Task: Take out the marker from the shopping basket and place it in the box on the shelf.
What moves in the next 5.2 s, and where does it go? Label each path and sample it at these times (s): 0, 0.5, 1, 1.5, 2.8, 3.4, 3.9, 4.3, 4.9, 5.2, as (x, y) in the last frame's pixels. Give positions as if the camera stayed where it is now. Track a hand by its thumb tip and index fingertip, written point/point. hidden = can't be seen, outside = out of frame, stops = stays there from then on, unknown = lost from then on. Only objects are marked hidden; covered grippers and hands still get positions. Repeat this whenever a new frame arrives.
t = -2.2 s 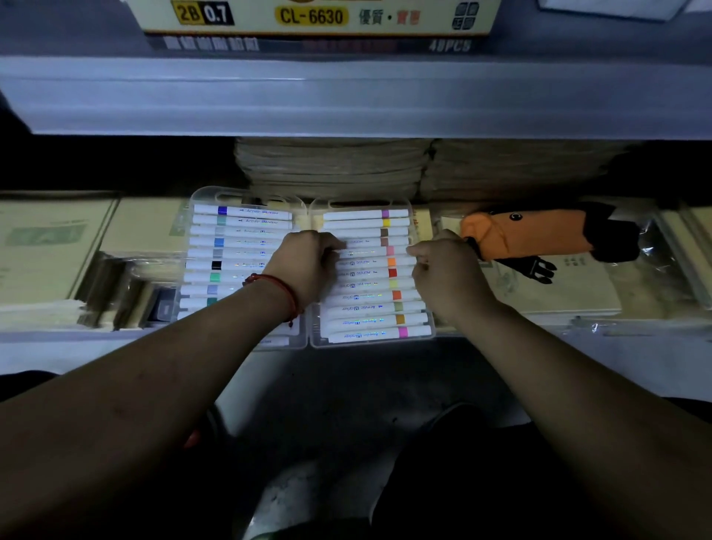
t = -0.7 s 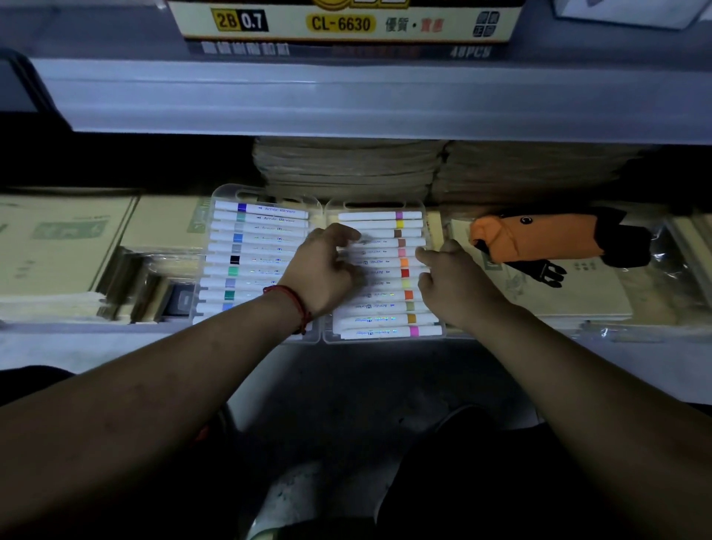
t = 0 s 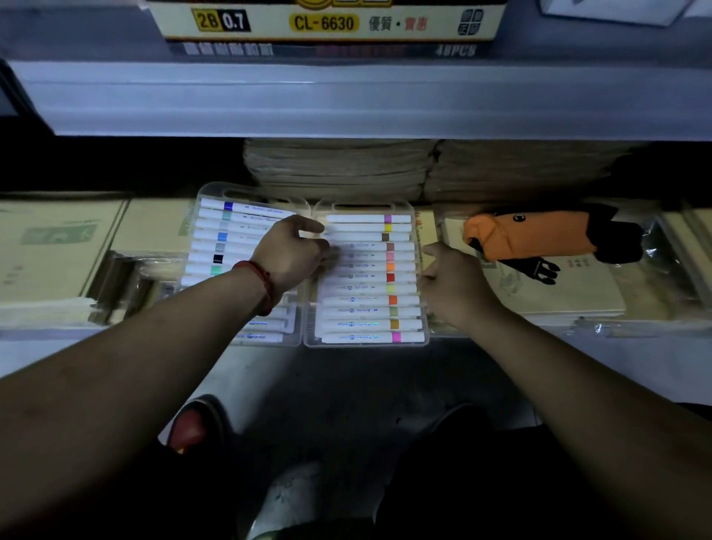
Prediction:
left hand: (326, 254)/(324, 236) (315, 262)/(318, 245) (323, 274)/(319, 252) (323, 270)/(321, 256) (320, 273)/(318, 291) (321, 270)/(316, 293) (322, 278)/(327, 287) (323, 265)/(322, 258) (327, 247)/(334, 235) (320, 242)/(327, 234)
right hand: (422, 276)/(417, 252) (421, 282)/(418, 262) (419, 283)/(414, 267) (421, 283)/(417, 267) (417, 283)/(412, 284) (416, 285)/(411, 293) (421, 284)/(415, 286) (414, 267)/(413, 246) (399, 260)/(399, 240) (396, 264)/(406, 236)

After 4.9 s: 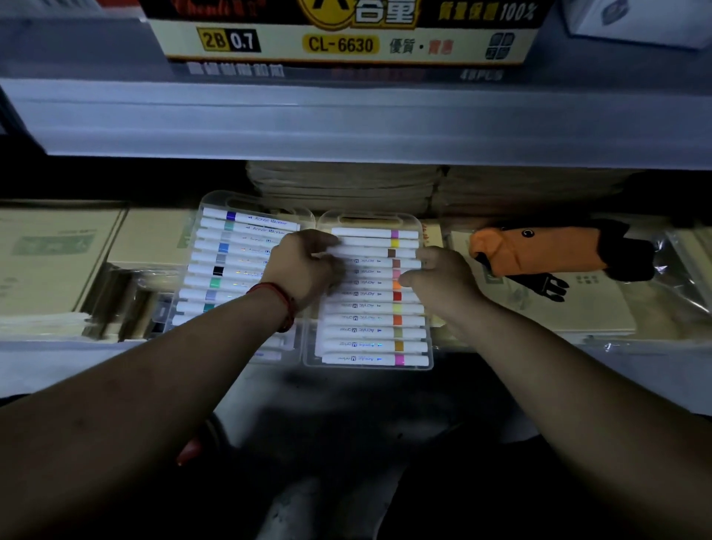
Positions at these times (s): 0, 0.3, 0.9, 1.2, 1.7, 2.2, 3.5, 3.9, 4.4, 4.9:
white marker with brown band: (372, 253) (372, 253) (370, 228) (367, 242) (356, 249) (372, 248) stops
white marker with yellow band: (375, 243) (375, 243) (375, 243) (375, 243) (375, 243) (375, 243) (370, 242) (372, 241) (348, 235) (363, 241)
left hand: (331, 263)/(338, 250) (324, 257)/(331, 249) (314, 233)/(317, 222) (307, 247)/(311, 240) (315, 252)/(319, 244) (341, 247)/(346, 243) (338, 252)/(338, 241) (353, 247)/(354, 239) (317, 237)/(321, 241) (334, 236)/(339, 237)
right hand: (405, 277)/(405, 255) (402, 282)/(412, 251) (407, 258)/(410, 230) (400, 251)/(393, 239) (402, 250)/(397, 249) (417, 280)/(413, 239) (408, 285)/(409, 241) (410, 285)/(409, 241) (411, 276)/(409, 229) (409, 279)/(410, 232)

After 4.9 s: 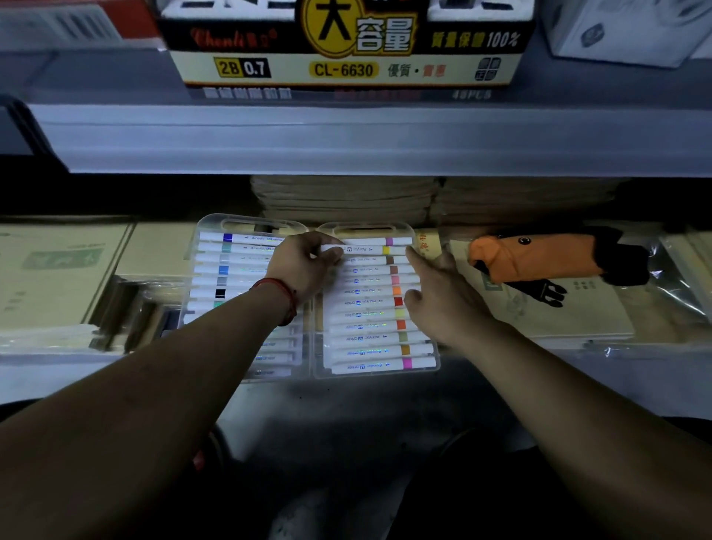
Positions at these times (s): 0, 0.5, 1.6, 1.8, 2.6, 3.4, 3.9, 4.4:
left hand: (336, 246)/(340, 247) (335, 248)/(340, 246) (347, 271)/(352, 259) (347, 273)/(350, 256) (348, 258)/(352, 246) (335, 250)/(336, 235) (348, 252)/(351, 241) (348, 237)/(352, 238)
right hand: (410, 287)/(410, 241) (402, 283)/(409, 243) (390, 278)/(410, 242) stops

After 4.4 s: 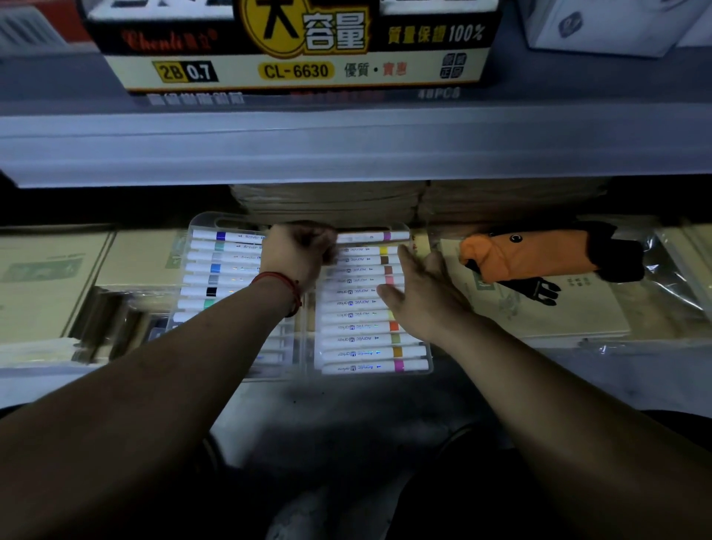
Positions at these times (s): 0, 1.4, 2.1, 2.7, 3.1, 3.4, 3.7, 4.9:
left hand: (333, 240)/(337, 242) (327, 239)/(328, 230) (318, 255)/(332, 245) (326, 258)/(331, 238) (312, 244)/(321, 240) (322, 236)/(329, 246) (308, 237)/(320, 239) (320, 227)/(322, 241)
right hand: (380, 283)/(403, 241) (407, 236)/(402, 235) (416, 248)/(393, 231) (421, 260)/(414, 231) (427, 267)/(422, 242) (418, 265)/(410, 253) (427, 269)/(411, 247) (420, 267)/(411, 261)

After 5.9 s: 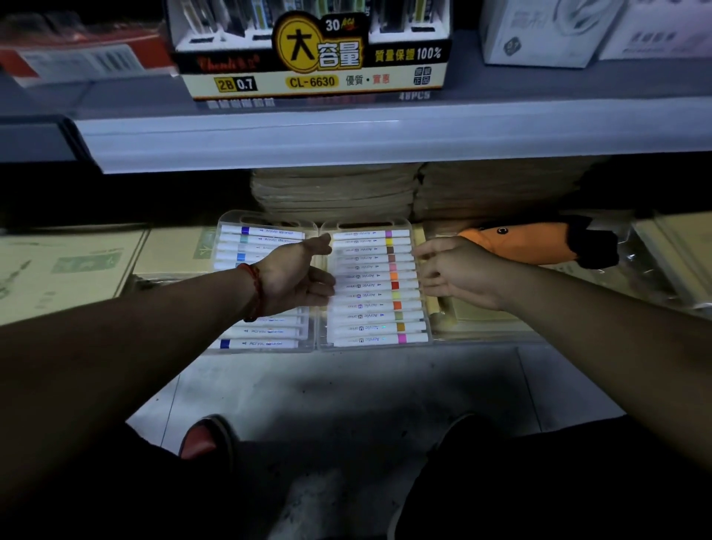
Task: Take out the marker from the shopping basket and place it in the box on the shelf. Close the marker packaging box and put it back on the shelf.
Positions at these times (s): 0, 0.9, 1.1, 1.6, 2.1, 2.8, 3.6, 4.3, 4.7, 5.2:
clear plastic marker case with orange bear label: (318, 282) (318, 284) (308, 292) (256, 291) (220, 298) (226, 297) (250, 312) (241, 323) (216, 334) (195, 342)
left hand: (329, 240)/(334, 257) (221, 308)/(217, 308) (229, 306)/(221, 302) (190, 289)/(225, 315) (150, 259)/(202, 293) (184, 255)/(231, 287) (210, 265)/(240, 291) (210, 268)/(234, 298) (183, 281)/(221, 315) (151, 278)/(195, 313)
right hand: (421, 277)/(408, 258) (393, 307)/(391, 308) (359, 310)/(358, 299) (280, 318)/(275, 312) (252, 313)/(224, 317) (229, 337)/(224, 336) (275, 247)/(274, 268) (258, 266)/(252, 267) (218, 270)/(218, 283) (192, 260)/(197, 283)

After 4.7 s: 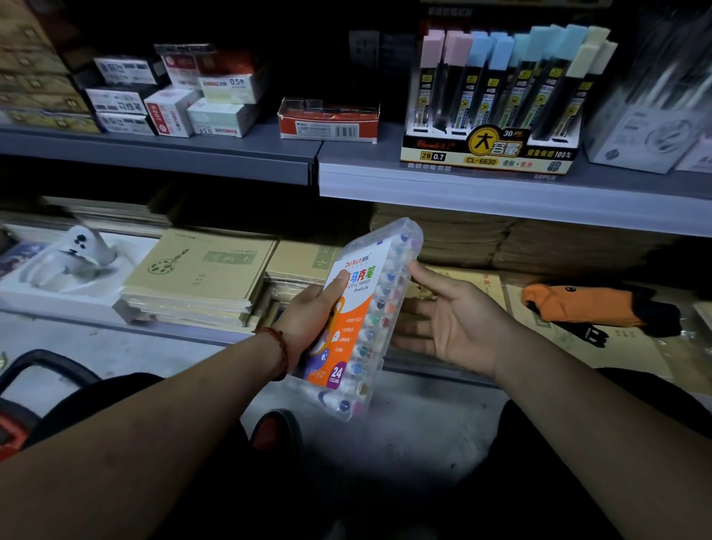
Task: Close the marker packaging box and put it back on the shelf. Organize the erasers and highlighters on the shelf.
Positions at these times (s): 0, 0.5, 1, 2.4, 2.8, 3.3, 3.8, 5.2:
clear plastic marker case with orange bear label: (359, 318) (345, 321) (347, 320) (292, 250) (304, 231) (307, 232) (315, 243) (315, 243)
left hand: (350, 275)/(356, 308) (337, 268)/(334, 303) (343, 266)/(343, 302) (277, 281)/(268, 270) (296, 250)/(279, 244) (290, 277)/(288, 245) (296, 265)/(280, 207) (305, 131)/(303, 117)
right hand: (406, 266)/(383, 279) (389, 257)/(370, 276) (392, 256)/(370, 279) (308, 289)/(319, 272) (323, 252)/(330, 249) (330, 264)/(335, 250) (330, 251)/(331, 194) (337, 120)/(351, 82)

